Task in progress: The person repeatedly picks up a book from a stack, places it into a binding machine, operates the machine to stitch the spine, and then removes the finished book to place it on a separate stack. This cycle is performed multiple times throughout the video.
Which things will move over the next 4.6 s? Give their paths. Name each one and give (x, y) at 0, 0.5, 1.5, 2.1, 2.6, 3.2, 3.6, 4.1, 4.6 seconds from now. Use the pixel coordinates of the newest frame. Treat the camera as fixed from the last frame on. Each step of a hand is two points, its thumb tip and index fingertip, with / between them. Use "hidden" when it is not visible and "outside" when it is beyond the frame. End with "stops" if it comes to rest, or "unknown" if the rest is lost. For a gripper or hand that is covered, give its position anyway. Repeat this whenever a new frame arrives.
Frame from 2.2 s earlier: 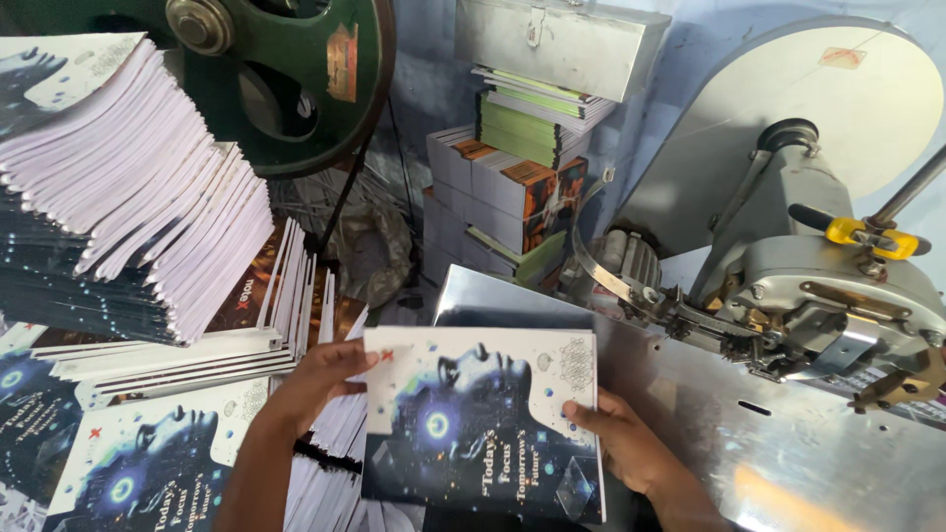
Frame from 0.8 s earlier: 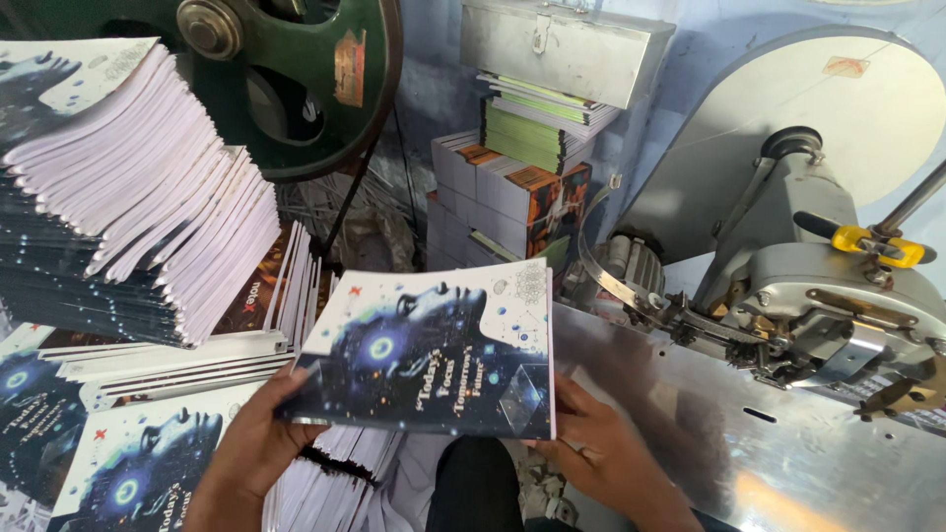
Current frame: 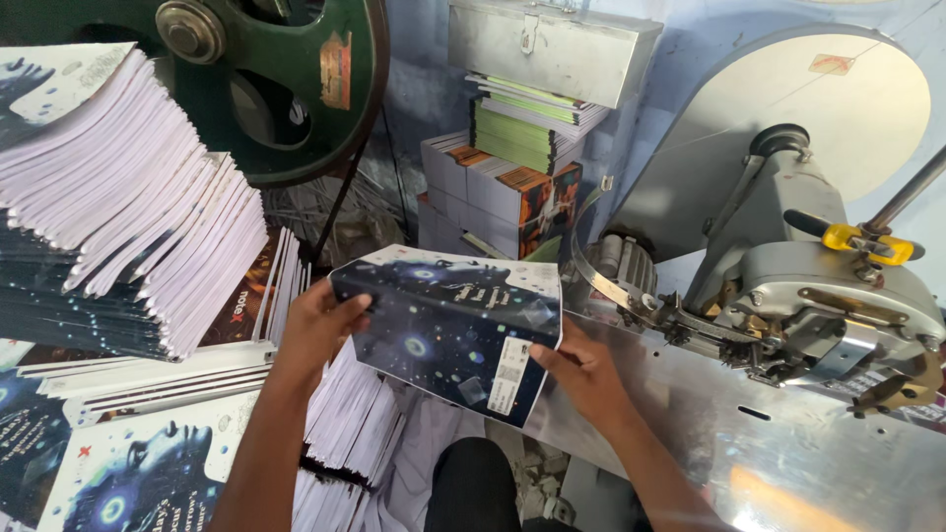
blue and white notebook with a face on the cover: (446, 325) (478, 339) (532, 368) (567, 383) (615, 401) (655, 415) (674, 417) (681, 420) (683, 419)
left hand: (365, 301)/(365, 289) (430, 267)/(426, 266) (480, 296)/(462, 274) (510, 318)/(503, 291) (552, 334)/(545, 304) (590, 347)/(585, 320) (606, 352)/(601, 323) stops
right hand: (535, 352)/(524, 345) (566, 327)/(560, 331) (621, 349)/(619, 366) (667, 363)/(664, 377) (721, 380)/(714, 395) (770, 398)/(764, 408) (781, 414)/(828, 376) (787, 415)/(815, 375) (787, 414)/(816, 374)

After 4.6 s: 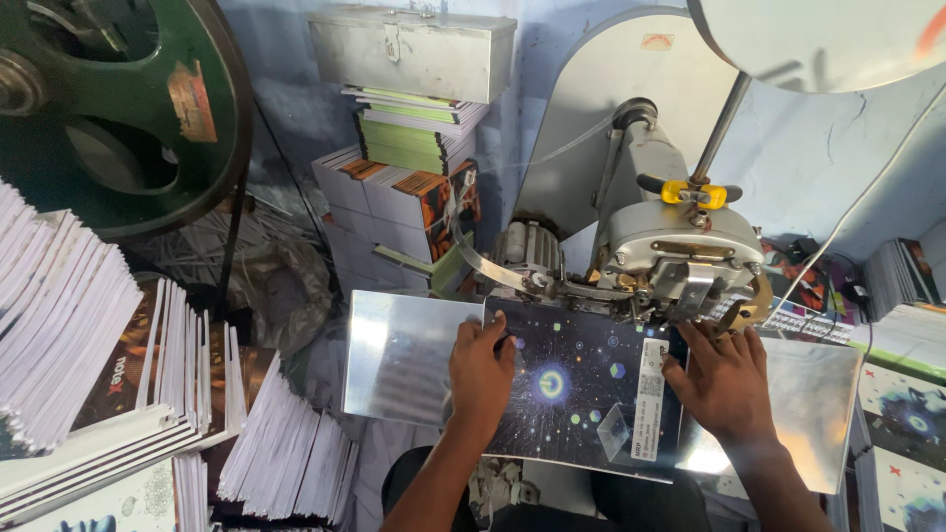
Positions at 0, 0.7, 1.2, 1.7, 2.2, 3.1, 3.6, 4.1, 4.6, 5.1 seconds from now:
blue and white notebook with a face on the cover: (582, 389) (624, 395) (641, 396) (652, 396) (655, 397) (687, 402) (713, 407) (728, 409) (735, 407) (738, 409)
left hand: (511, 343)/(501, 315) (546, 349)/(541, 323) (564, 352)/(560, 326) (574, 356)/(570, 326) (577, 356)/(573, 326) (594, 357)/(605, 330) (613, 365)/(627, 336) (628, 370)/(641, 338) stops
right hand: (667, 363)/(684, 320) (661, 364)/(677, 323) (672, 361)/(683, 314) (684, 361)/(699, 319) (686, 361)/(702, 317) (672, 355)/(682, 320) (681, 343)/(692, 322) (694, 345)/(711, 324) (698, 345)/(714, 327) (702, 346)/(715, 347)

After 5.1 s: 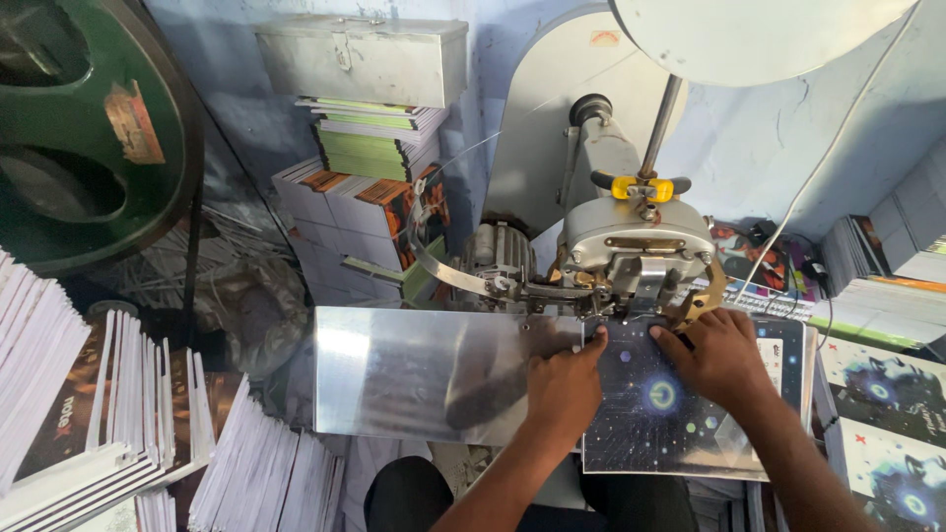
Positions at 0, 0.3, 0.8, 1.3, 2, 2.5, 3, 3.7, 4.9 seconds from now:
blue and white notebook with a face on the cover: (695, 396) (703, 397) (729, 395) (776, 385) (861, 366) (900, 313) (815, 316) (841, 332) (879, 341)
left hand: (591, 365)/(605, 334) (605, 381)/(616, 333) (634, 399)/(633, 329) (692, 417)/(671, 345) (781, 428)/(752, 356) (920, 414)/(858, 335) (820, 349)/(816, 337) (773, 313)/(767, 321) (806, 328)/(796, 305)
right hand: (659, 337)/(672, 336) (684, 355)/(690, 327) (739, 364)/(726, 304) (794, 345)/(789, 323) outside (938, 388)/outside (784, 395)/(817, 345) (876, 425)/outside (915, 473)/(921, 447)

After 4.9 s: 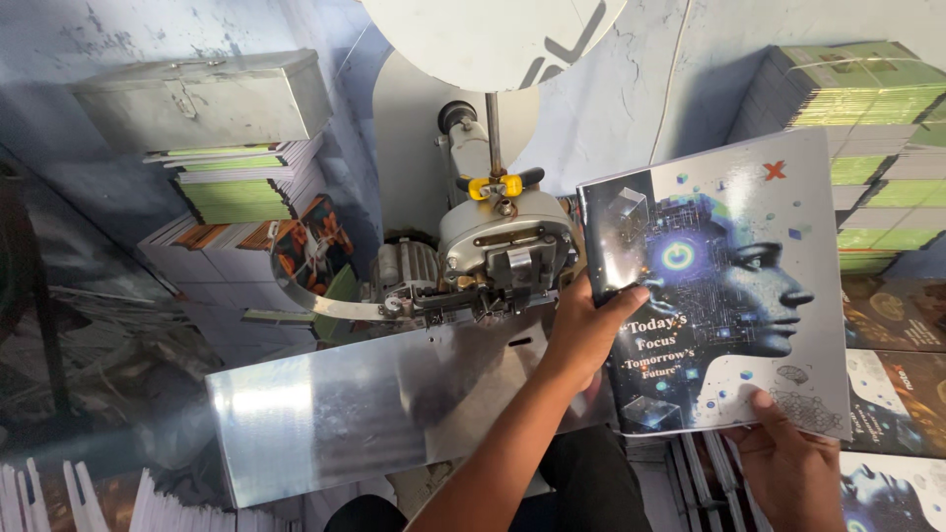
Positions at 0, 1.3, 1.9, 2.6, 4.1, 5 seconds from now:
blue and white notebook with a face on the cover: (712, 288) (827, 305) (748, 325) (757, 319) stops
left hand: (647, 292)/(639, 271) (633, 315)/(627, 296) (628, 320)/(620, 299) (621, 332)/(612, 305) (445, 382)/(435, 359) (320, 408)/(303, 380)
right hand: (764, 397)/(766, 372) (877, 397)/(878, 383) (779, 380)/(785, 368) (773, 350)/(798, 370) (548, 388)/(566, 337) (425, 414)/(423, 376)

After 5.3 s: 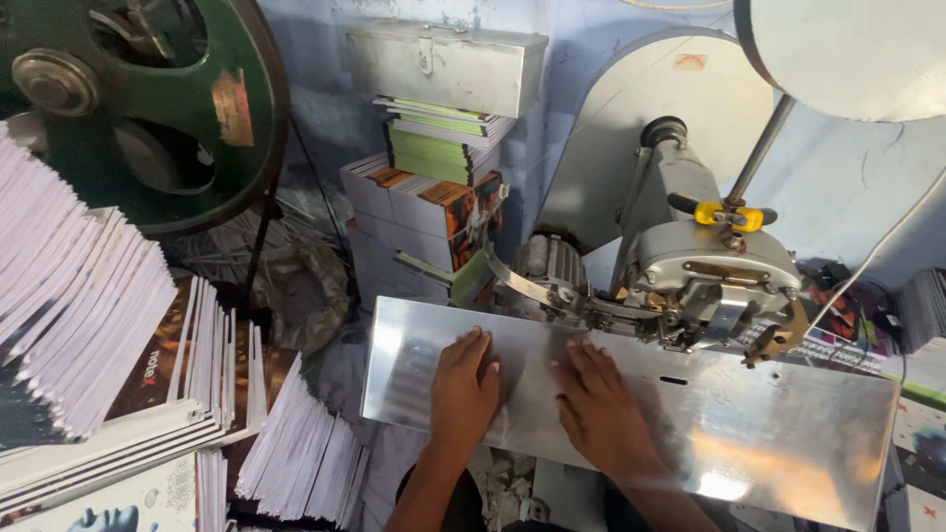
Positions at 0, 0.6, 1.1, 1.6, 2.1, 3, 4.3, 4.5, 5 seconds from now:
blue and white notebook with a face on the cover: (100, 502) (100, 502) (100, 502) (100, 502) outside outside outside outside outside
left hand: (493, 365)/(485, 333) (457, 378)/(455, 340) (336, 408)/(306, 375) (176, 508)/(119, 494) outside outside (223, 511)/(194, 479) (243, 493)/(219, 459) (275, 466)/(263, 433)
right hand: (562, 401)/(556, 365) (504, 363)/(506, 309) (497, 365)/(505, 316) (495, 368)/(503, 320) (492, 370)/(499, 320) (292, 510)/(292, 492) (326, 514)/(316, 492) (358, 503)/(346, 477) (401, 480)/(387, 456)

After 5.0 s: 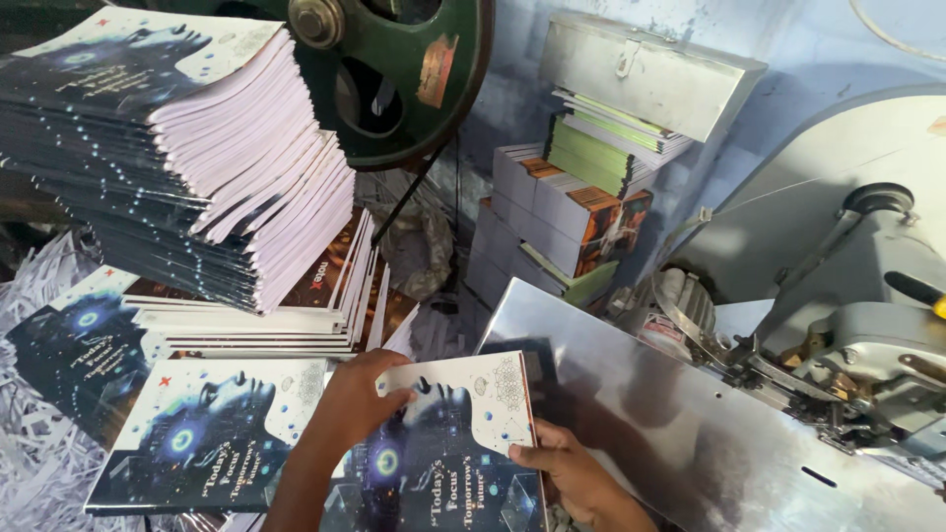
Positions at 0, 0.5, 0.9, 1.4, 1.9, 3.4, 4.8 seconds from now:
blue and white notebook with a face on the cover: (440, 451) (455, 452) (478, 447) (509, 440) (516, 397) (498, 337) (561, 359)
left hand: (412, 397)/(407, 364) (423, 404)/(417, 377) (448, 393)/(439, 362) (414, 383)/(411, 352) (423, 421)/(426, 392) (327, 353)/(387, 333) (511, 282)/(502, 282)
right hand: (512, 454)/(497, 427) (531, 457)/(517, 433) (555, 452)/(538, 424) (592, 453)/(578, 418) (604, 419)/(589, 392) (589, 431)/(578, 410) (647, 362)/(642, 382)

